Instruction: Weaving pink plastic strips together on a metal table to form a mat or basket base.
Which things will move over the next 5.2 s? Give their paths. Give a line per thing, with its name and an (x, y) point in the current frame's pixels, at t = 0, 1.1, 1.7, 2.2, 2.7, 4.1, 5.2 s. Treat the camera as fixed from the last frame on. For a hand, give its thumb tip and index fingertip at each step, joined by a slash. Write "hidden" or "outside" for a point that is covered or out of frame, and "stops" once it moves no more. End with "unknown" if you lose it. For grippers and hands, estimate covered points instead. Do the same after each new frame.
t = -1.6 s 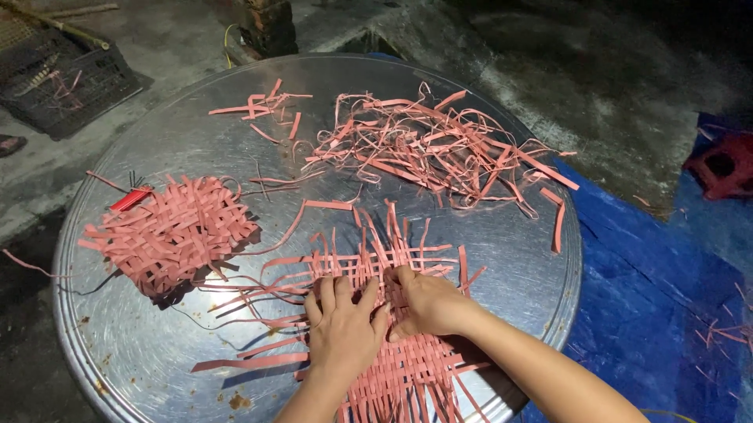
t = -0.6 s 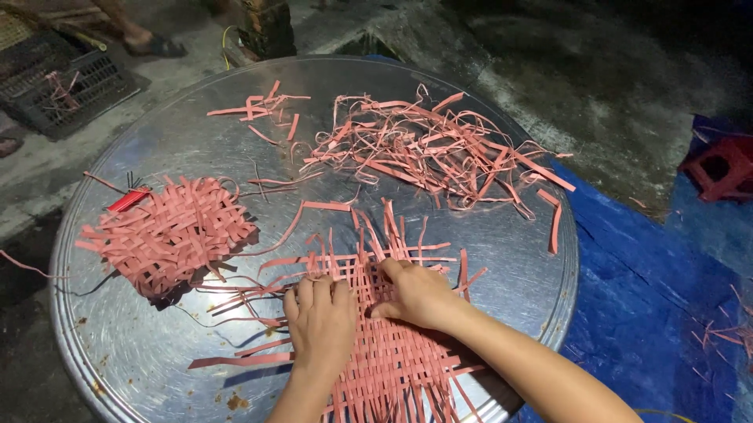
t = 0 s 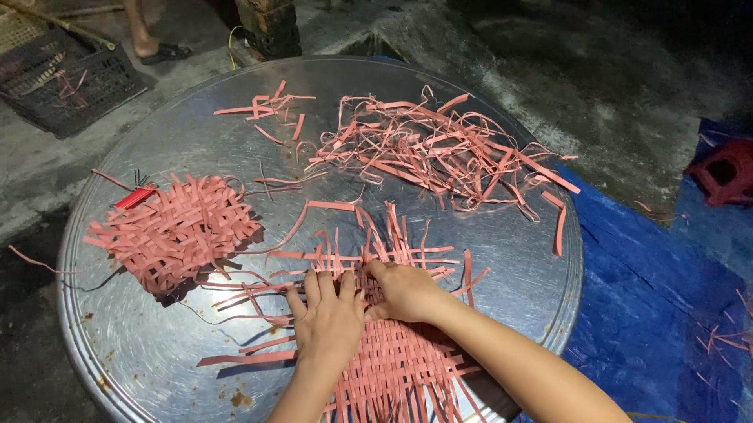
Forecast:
large pink woven mat: (386, 337) (371, 331) stops
left hand: (360, 296)/(346, 272) (305, 306)/(304, 291) (327, 297)/(312, 283) (307, 313)/(316, 297) (307, 317)/(313, 293) (314, 314)/(326, 284) (315, 312)/(327, 295)
right hand: (369, 318)/(372, 273) (356, 318)/(363, 275) (344, 319)/(349, 279) (345, 316)/(339, 279) (343, 318)/(338, 278) (344, 318)/(354, 280) (351, 308)/(351, 283)

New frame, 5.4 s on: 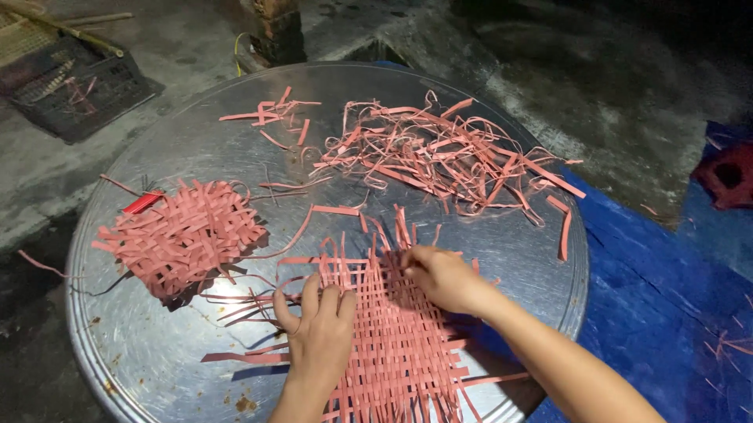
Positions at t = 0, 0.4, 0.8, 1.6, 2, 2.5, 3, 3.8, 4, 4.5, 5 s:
large pink woven mat: (385, 334) (389, 338) (389, 338) (393, 339) stops
left hand: (335, 305)/(347, 306) (353, 313)/(365, 287) (363, 297)/(366, 287) (369, 295)/(366, 289) (373, 298)/(359, 274) (377, 296)/(358, 275) (376, 298)/(359, 276) (378, 297)/(362, 289) (379, 296)/(362, 290) (378, 298)/(360, 274) (377, 300)/(358, 276)
right hand: (413, 270)/(407, 271) (408, 296)/(408, 278) (390, 304)/(396, 273) (390, 304)/(393, 279) (378, 309)/(382, 268) (378, 307)/(383, 266) (378, 308)/(382, 270) (376, 308)/(383, 278) (377, 307)/(384, 280) (398, 288)/(391, 270) (407, 287)/(407, 268)

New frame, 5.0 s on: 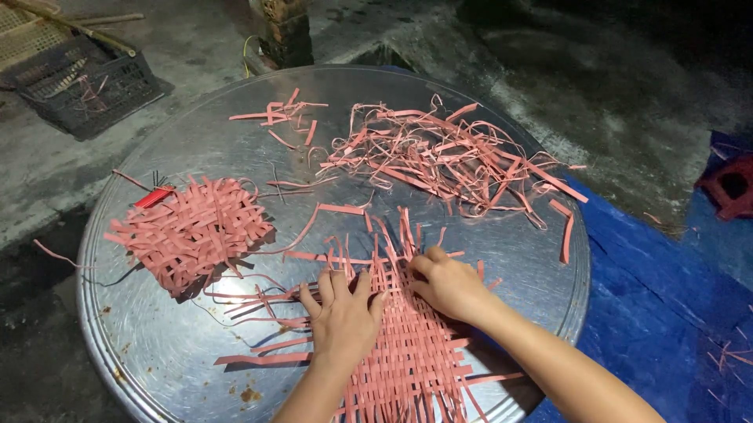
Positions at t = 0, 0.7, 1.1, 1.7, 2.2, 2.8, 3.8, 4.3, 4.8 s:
left hand: (381, 297)/(363, 274) (383, 295)/(362, 278) (380, 297)/(362, 286) (377, 295)/(360, 278) (360, 296)/(361, 288) (355, 309)/(352, 288) (357, 311)/(353, 288) (362, 302)/(353, 280) (361, 299)/(349, 275)
right hand: (411, 285)/(410, 267) (397, 293)/(403, 267) (398, 292)/(403, 269) (399, 292)/(406, 272) (371, 275)/(368, 267) (368, 280)/(358, 255) (360, 269)/(353, 257) (361, 273)/(351, 266) (361, 274)/(354, 268)

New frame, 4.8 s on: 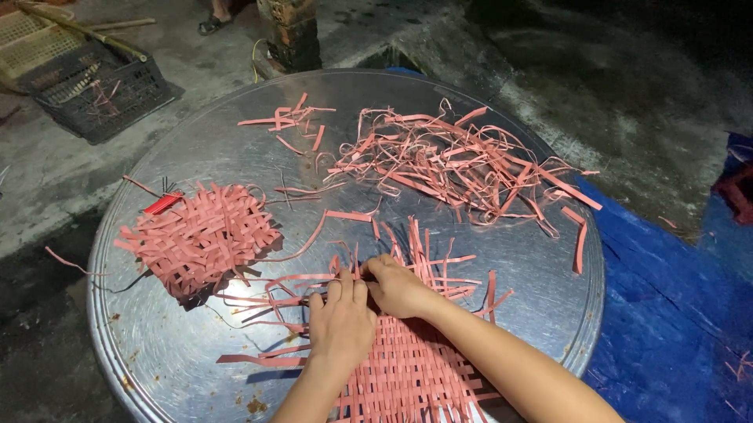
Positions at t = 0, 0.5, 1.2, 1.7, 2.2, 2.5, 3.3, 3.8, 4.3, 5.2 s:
left hand: (369, 307)/(358, 282) (370, 308)/(361, 276) (377, 300)/(370, 267) (376, 288)/(370, 276) (361, 301)/(374, 280) (367, 296)/(374, 276) (356, 307)/(372, 275) (353, 309)/(373, 277) (349, 323)/(373, 280) (354, 310)/(369, 277)
right hand: (370, 281)/(363, 275) (378, 283)/(363, 277) (413, 278)/(404, 264) (406, 282)/(418, 280) (408, 287)/(421, 286) (423, 267)/(422, 263) (461, 254)/(458, 239) (443, 261)/(451, 272) (439, 264)/(462, 275) (434, 271)/(458, 278)

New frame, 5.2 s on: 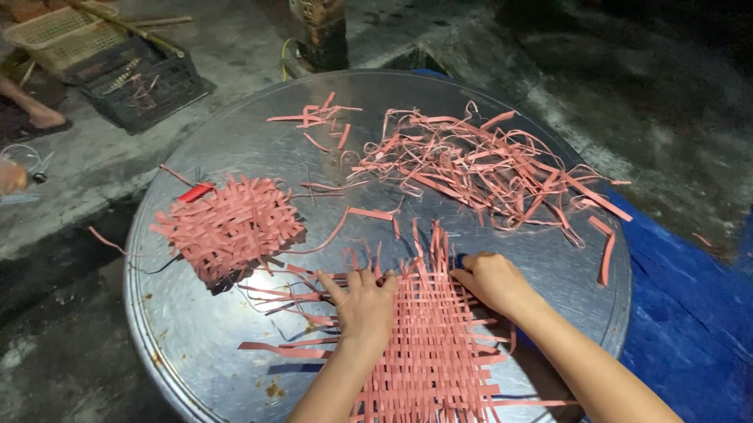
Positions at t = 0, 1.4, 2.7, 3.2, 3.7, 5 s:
long pink plastic strip: (327, 241) (327, 241) (327, 241) (327, 241) (327, 241) (309, 195)
left hand: (371, 307)/(387, 276) (305, 393)/(311, 382) (264, 371)/(265, 384) unknown
right hand: (453, 274)/(477, 283) (505, 287)/(503, 273) (507, 331)/(500, 320) (551, 316)/(547, 310) stops

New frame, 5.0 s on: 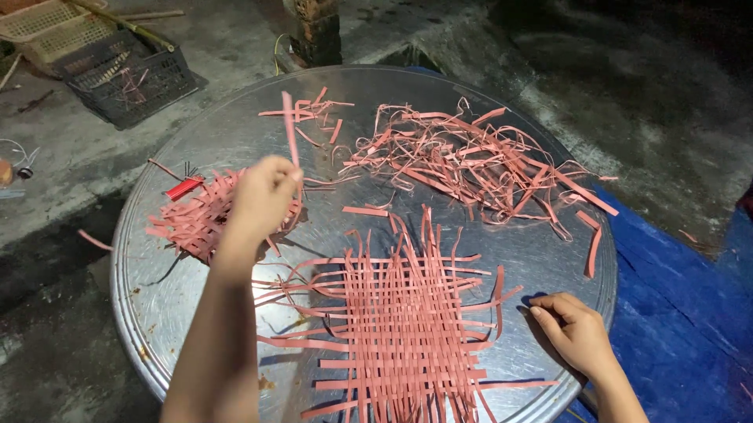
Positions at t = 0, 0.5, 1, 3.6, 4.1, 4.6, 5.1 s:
large pink woven mat: (407, 330) (407, 330) (407, 330) (402, 327) (401, 327) (391, 325) (375, 322)
long pink plastic strip: (299, 188) (207, 97) (306, 233) (523, 328) (533, 324) (535, 323) (561, 324)
left hand: (298, 176)/(299, 181) (224, 108)/(215, 110) (397, 308)/(381, 297) (348, 412)/(348, 398) outside/(350, 405) unknown
right hand: (536, 311)/(531, 304) (536, 310)/(531, 303) (617, 342)/(617, 314) (542, 345)/(536, 334) (553, 343)/(545, 330) (555, 341)/(547, 328) (580, 341)/(570, 328)

